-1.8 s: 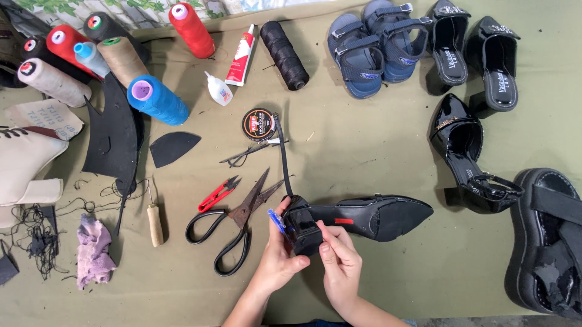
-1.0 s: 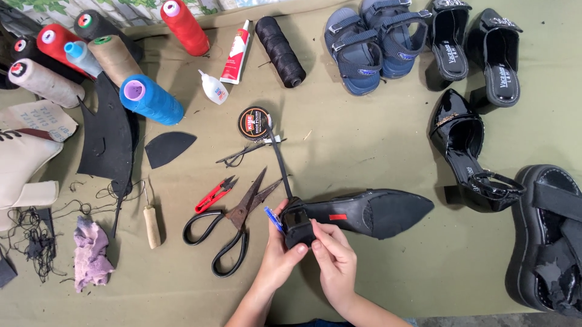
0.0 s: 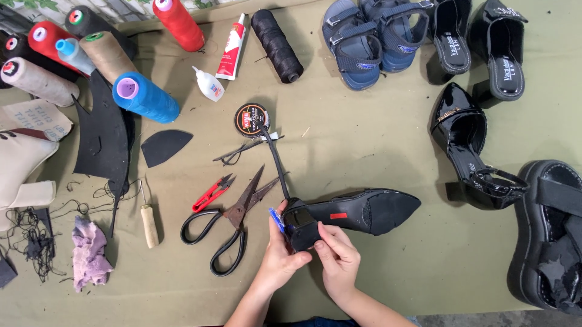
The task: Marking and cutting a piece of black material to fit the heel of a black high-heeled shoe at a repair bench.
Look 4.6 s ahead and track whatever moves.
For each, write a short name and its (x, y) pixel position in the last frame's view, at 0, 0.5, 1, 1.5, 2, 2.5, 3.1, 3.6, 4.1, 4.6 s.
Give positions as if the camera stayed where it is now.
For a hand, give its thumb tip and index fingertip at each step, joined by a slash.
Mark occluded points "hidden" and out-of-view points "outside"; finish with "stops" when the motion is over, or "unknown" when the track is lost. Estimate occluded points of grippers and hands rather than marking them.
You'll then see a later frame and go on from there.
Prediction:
black pointed high-heeled shoe with ankle strap: (350, 212) (348, 211) (345, 207) (345, 213) (343, 210) (342, 212) (342, 210) (340, 210) (339, 210) (346, 225)
blue and clear ballpoint pen: (278, 222) (273, 222) (265, 221) (269, 224) (268, 224) (265, 224) (267, 223) (269, 224) (280, 231) (334, 260)
small black piece of heel material: (306, 237) (299, 234) (283, 231) (291, 237) (293, 237) (288, 239) (289, 235) (295, 237) (309, 243) (363, 277)
left hand: (306, 253)/(286, 202) (299, 246)/(283, 203) (283, 239)/(277, 203) (289, 247)/(277, 203) (292, 246)/(276, 203) (290, 250)/(276, 202) (291, 241)/(277, 203) (299, 243)/(277, 203) (314, 251)/(281, 205) (360, 282)/(313, 213)
right hand: (318, 243)/(319, 226) (311, 241)/(310, 218) (297, 239)/(292, 215) (303, 245)/(300, 222) (304, 249)/(306, 228) (300, 246)/(301, 228) (317, 239)/(302, 226) (308, 240)/(306, 229) (319, 245)/(306, 228) (371, 279)/(354, 240)

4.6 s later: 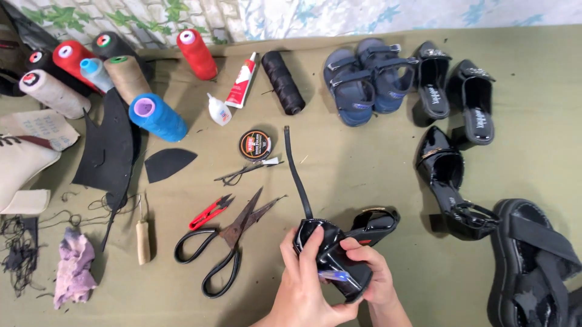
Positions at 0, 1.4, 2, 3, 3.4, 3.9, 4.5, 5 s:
black pointed high-heeled shoe with ankle strap: (344, 243) (370, 246) (364, 235) (346, 233) (353, 243) (345, 236) (346, 237) (349, 233)
blue and clear ballpoint pen: (332, 275) (267, 246) (266, 249) (270, 259) (268, 243) (278, 250) (283, 234) (295, 260)
small black piece of heel material: (358, 292) (288, 270) (291, 270) (305, 276) (290, 273) (294, 253) (299, 254) (303, 254)
left hand: (355, 299)/(315, 230) (289, 278)/(287, 221) (293, 276)/(283, 225) (309, 286)/(278, 226) (280, 259)/(282, 224) (291, 235)/(289, 223) (292, 242)/(287, 218) (308, 266)/(301, 242)
right hand: (366, 295)/(350, 258) (305, 278)/(297, 250) (314, 270)/(300, 248) (312, 274)/(302, 253) (296, 270)/(290, 246) (298, 251)/(293, 229) (304, 253)/(301, 230) (306, 254)/(301, 231)

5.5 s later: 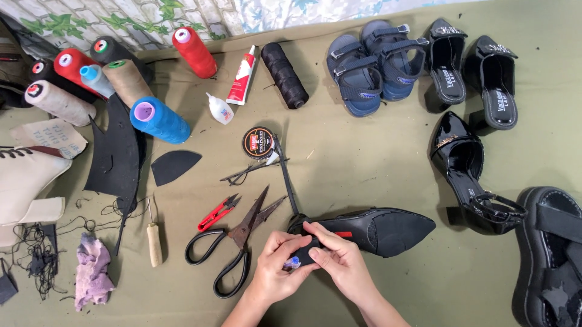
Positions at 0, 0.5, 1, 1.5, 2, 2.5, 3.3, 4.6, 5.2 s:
black pointed high-heeled shoe with ankle strap: (360, 231) (356, 230) (346, 228) (327, 232) (324, 227) (329, 227) (355, 224) stops
blue and clear ballpoint pen: (292, 263) (291, 260) (266, 250) (268, 257) (282, 246) (280, 253) (286, 262) (279, 269) (278, 265)
small black piece of heel material: (307, 252) (307, 250) (308, 250) (301, 251) (298, 244) (299, 247) (310, 244) (307, 247) (306, 248)
left hand: (318, 265)/(307, 240) (316, 264)/(307, 238) (290, 258)/(288, 234) (283, 261)/(283, 237) (302, 258)/(296, 231) (300, 259)/(297, 234) (309, 260)/(304, 234) (306, 263)/(298, 238) (309, 265)/(298, 240)
right hand: (312, 251)/(308, 226) (311, 248)/(307, 224) (313, 246)/(306, 231) (306, 247)/(307, 232) (306, 249)/(303, 243) (303, 255)/(303, 240) (348, 242)/(341, 232) (322, 254)/(325, 246) (321, 255)/(323, 247)

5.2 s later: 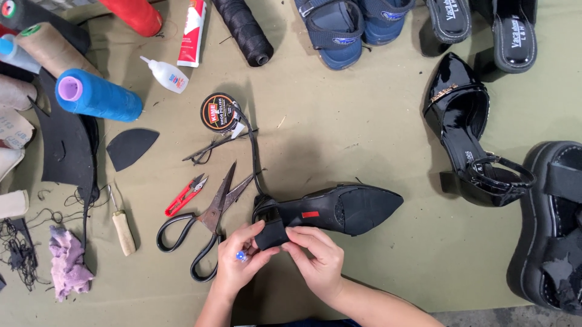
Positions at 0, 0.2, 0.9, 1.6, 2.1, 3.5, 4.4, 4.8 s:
black pointed high-heeled shoe with ankle strap: (327, 209) (329, 210) (329, 210) (326, 211) (320, 213) (278, 308) (261, 313) (263, 308)
blue and clear ballpoint pen: (242, 255) (240, 257) (240, 252) (245, 248) (246, 239) (191, 289) outside outside
small black piece of heel material: (271, 235) (271, 236) (271, 236) (273, 235) (270, 235) (297, 227) (256, 239) (257, 244)
left hand: (277, 251)/(262, 227) (276, 251)/(261, 227) (275, 251)/(262, 226) (277, 251)/(264, 225) (274, 251)/(265, 223) (208, 313)/(202, 274) outside outside
right hand: (286, 244)/(288, 235) (286, 245)/(290, 239) (296, 242)/(292, 236) (284, 244)/(289, 237) (270, 243)/(268, 239) (309, 263)/(311, 243) (270, 274)/(279, 248) (269, 278)/(283, 252)

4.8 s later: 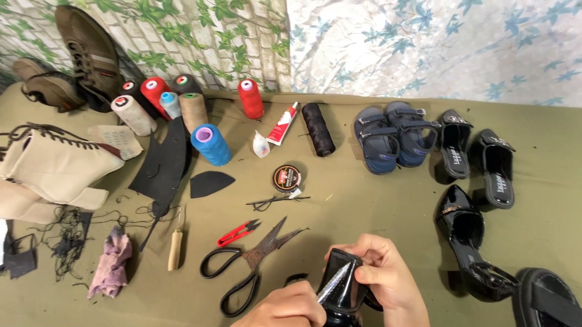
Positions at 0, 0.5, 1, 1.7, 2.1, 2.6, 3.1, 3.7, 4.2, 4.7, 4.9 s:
black pointed high-heeled shoe with ankle strap: (342, 298) (337, 297) (333, 295) (332, 292) (330, 295) (329, 295) (329, 299) (328, 301) (331, 300) (336, 296) (344, 295)
blue and clear ballpoint pen: (325, 292) (320, 291) (309, 284) (307, 283) (301, 281) (311, 290) (315, 291) (315, 293) (314, 291) (314, 282) (271, 268)
small black piece of heel material: (346, 253) (342, 254) (344, 253) (341, 249) (341, 251) (336, 252) (331, 257) (329, 259) (333, 259) (345, 253) (358, 243)
left hand: (321, 326)/outside (316, 324)/outside (307, 315)/outside (305, 312)/outside (294, 309)/outside (305, 318)/outside (310, 323)/outside (309, 326)/outside (307, 319)/outside (308, 322)/outside (261, 323)/(279, 299)
right hand: (356, 272)/(359, 264) (351, 274)/(352, 264) (352, 272)/(354, 264) (352, 267)/(353, 261) (353, 269)/(353, 263) (343, 270)/(347, 262) (339, 275)/(341, 263) (338, 276)/(341, 268) (343, 277)/(342, 265) (356, 270)/(356, 261) (370, 263)/(366, 251)

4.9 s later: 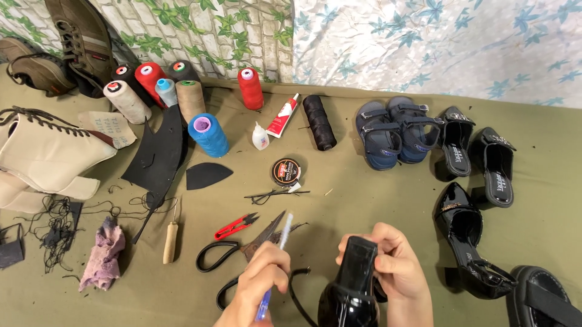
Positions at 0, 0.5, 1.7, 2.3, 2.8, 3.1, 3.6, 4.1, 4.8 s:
black pointed high-heeled shoe with ankle strap: (350, 292) (344, 279) (336, 253) (326, 255) stops
blue and clear ballpoint pen: (276, 265) (296, 255) (338, 216) (296, 273) (330, 275) (331, 276) (329, 278) (333, 280) (336, 283)
small black piece of heel material: (363, 240) (362, 222) (402, 226) (362, 230) (356, 242) (357, 243) (357, 242) (359, 244) (362, 246)
left hand: (269, 324)/(283, 297) (322, 278)/(324, 255) (331, 228)/(342, 223) (295, 295)/(306, 282) (334, 287)/(344, 288) (336, 290)/(345, 287) (333, 290)/(343, 291) (335, 291)/(345, 292) (338, 295)/(349, 297)
right hand: (375, 260)/(371, 247) (371, 240)/(369, 236) (396, 233)/(405, 229) (365, 233)/(353, 223) (354, 244)/(343, 233) (354, 244)/(344, 233) (355, 244)/(344, 234) (357, 246)/(345, 234) (358, 248)/(348, 237)

